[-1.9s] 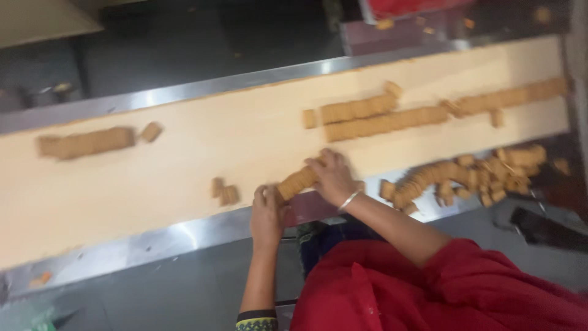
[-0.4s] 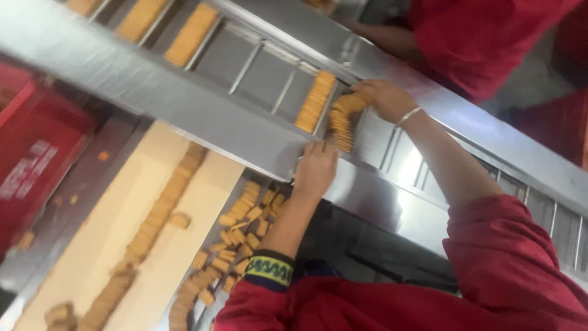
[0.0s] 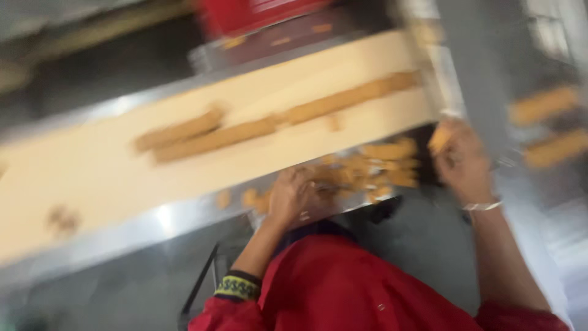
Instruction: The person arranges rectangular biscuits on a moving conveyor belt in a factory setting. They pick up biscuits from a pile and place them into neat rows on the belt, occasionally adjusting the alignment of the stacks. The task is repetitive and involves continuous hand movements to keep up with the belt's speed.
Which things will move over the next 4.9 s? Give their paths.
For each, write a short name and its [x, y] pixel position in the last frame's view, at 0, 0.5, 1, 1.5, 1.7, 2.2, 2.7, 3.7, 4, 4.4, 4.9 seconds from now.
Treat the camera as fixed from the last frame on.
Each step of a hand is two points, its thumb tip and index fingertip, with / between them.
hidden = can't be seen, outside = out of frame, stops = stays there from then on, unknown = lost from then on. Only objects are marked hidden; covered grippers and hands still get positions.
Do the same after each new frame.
small bunch of biscuits: [62, 219] outside outside outside outside outside hidden hidden hidden hidden hidden
long row of golden biscuits: outside outside outside outside outside outside outside [84, 225] [95, 221] [230, 228] outside
single rectangular biscuit: [30, 136] [30, 136] [30, 136] [30, 136] [30, 136] [33, 126] [17, 108] hidden hidden hidden hidden
left hand: [312, 187]/[311, 173] [86, 194]/[62, 180] [86, 200]/[70, 169] outside outside outside outside [68, 215]/[63, 220] [98, 198]/[95, 200] [246, 217]/[246, 215] outside
right hand: [441, 153]/[443, 129] [139, 188]/[123, 178] [86, 205]/[75, 179] [91, 172]/[82, 153] [76, 145]/[64, 128] [48, 127]/[27, 109] [29, 126]/[20, 100] [109, 224]/[96, 216] [111, 219]/[102, 211] [243, 249]/[245, 232] outside

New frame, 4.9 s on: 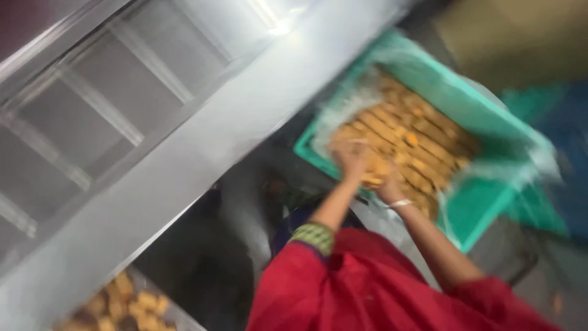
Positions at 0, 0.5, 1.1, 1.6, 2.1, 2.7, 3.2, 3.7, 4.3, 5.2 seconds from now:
stack of golden biscuits: hidden hidden outside outside outside outside [7, 40] outside hidden hidden
left hand: [364, 146]/[358, 142] [308, 131]/[305, 124] outside outside outside [3, 103]/outside [22, 133]/outside [64, 304]/[37, 307] outside [32, 147]/outside
right hand: [363, 176]/[366, 165] [333, 129]/[331, 119] [36, 327]/outside [31, 316]/outside outside outside [42, 7]/outside [51, 283]/[45, 276] [65, 281]/[44, 292] [21, 101]/outside

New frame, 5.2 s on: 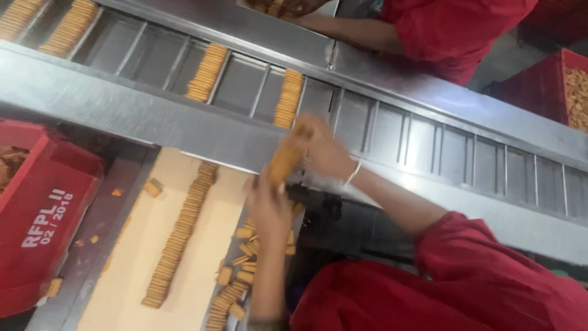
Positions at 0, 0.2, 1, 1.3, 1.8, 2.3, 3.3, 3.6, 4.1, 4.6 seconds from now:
stack of golden biscuits: [288, 156] [322, 103] hidden hidden hidden hidden hidden hidden hidden hidden
stack of golden biscuits: outside outside outside outside outside [191, 325] [336, 96] hidden hidden hidden
left hand: [282, 187]/[264, 169] [304, 131]/[300, 109] outside outside outside outside [335, 192]/[325, 177] outside outside outside
right hand: [294, 158]/[282, 143] [333, 104]/[319, 84] [196, 327]/[187, 329] outside outside [203, 309]/[179, 308] [345, 92]/[334, 74] [273, 221]/[255, 216] outside outside

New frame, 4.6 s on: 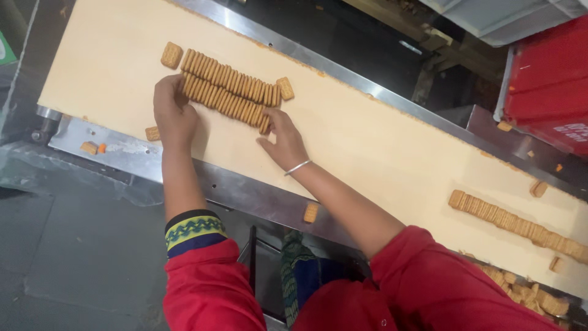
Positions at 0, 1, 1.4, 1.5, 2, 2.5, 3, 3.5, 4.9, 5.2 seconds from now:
stack of golden biscuits: [225, 101] [579, 268] outside outside outside outside outside outside hidden hidden
long row of golden biscuits: [231, 78] hidden hidden hidden hidden hidden hidden hidden [156, 46] [185, 113]
left hand: [181, 107]/[181, 79] [489, 252]/[499, 224] outside outside outside outside outside [536, 277]/[548, 272] [104, 8]/outside [157, 84]/[152, 82]
right hand: [262, 139]/[267, 111] [521, 249]/[540, 227] outside outside outside outside outside outside [197, 74]/[201, 41] [219, 123]/[218, 94]

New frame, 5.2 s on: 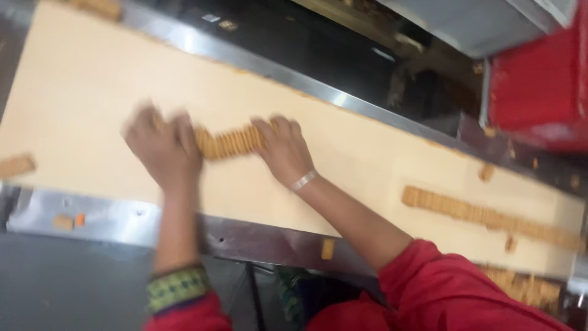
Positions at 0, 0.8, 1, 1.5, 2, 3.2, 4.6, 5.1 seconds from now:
long row of golden biscuits: [216, 143] [368, 208] [467, 233] [531, 224] [553, 238] hidden hidden hidden
stack of golden biscuits: hidden hidden hidden hidden hidden [468, 182] [349, 217] outside
right hand: [256, 152]/[254, 120] [375, 212]/[386, 195] [473, 244]/[500, 226] [532, 235]/[554, 215] outside outside [348, 216]/[347, 183] outside

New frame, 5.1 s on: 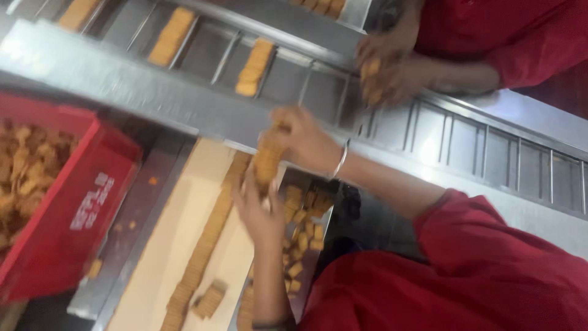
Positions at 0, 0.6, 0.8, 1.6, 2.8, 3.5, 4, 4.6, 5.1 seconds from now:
stack of golden biscuits: [269, 158] [318, 84] [315, 60] hidden hidden hidden hidden hidden hidden
stack of golden biscuits: hidden hidden outside outside [293, 234] [355, 94] hidden hidden hidden
stack of golden biscuits: hidden hidden hidden [180, 310] [180, 310] [180, 310] [180, 310] outside outside
left hand: [271, 187]/[249, 170] [303, 117]/[294, 96] [301, 154]/[281, 137] outside [302, 255]/[275, 244] [349, 139]/[348, 120] outside outside outside
right hand: [272, 155]/[261, 140] [325, 56]/[315, 51] [302, 118]/[290, 112] [214, 298]/[195, 295] [307, 219]/[286, 214] [359, 70]/[354, 62] [269, 310]/[248, 304] outside outside

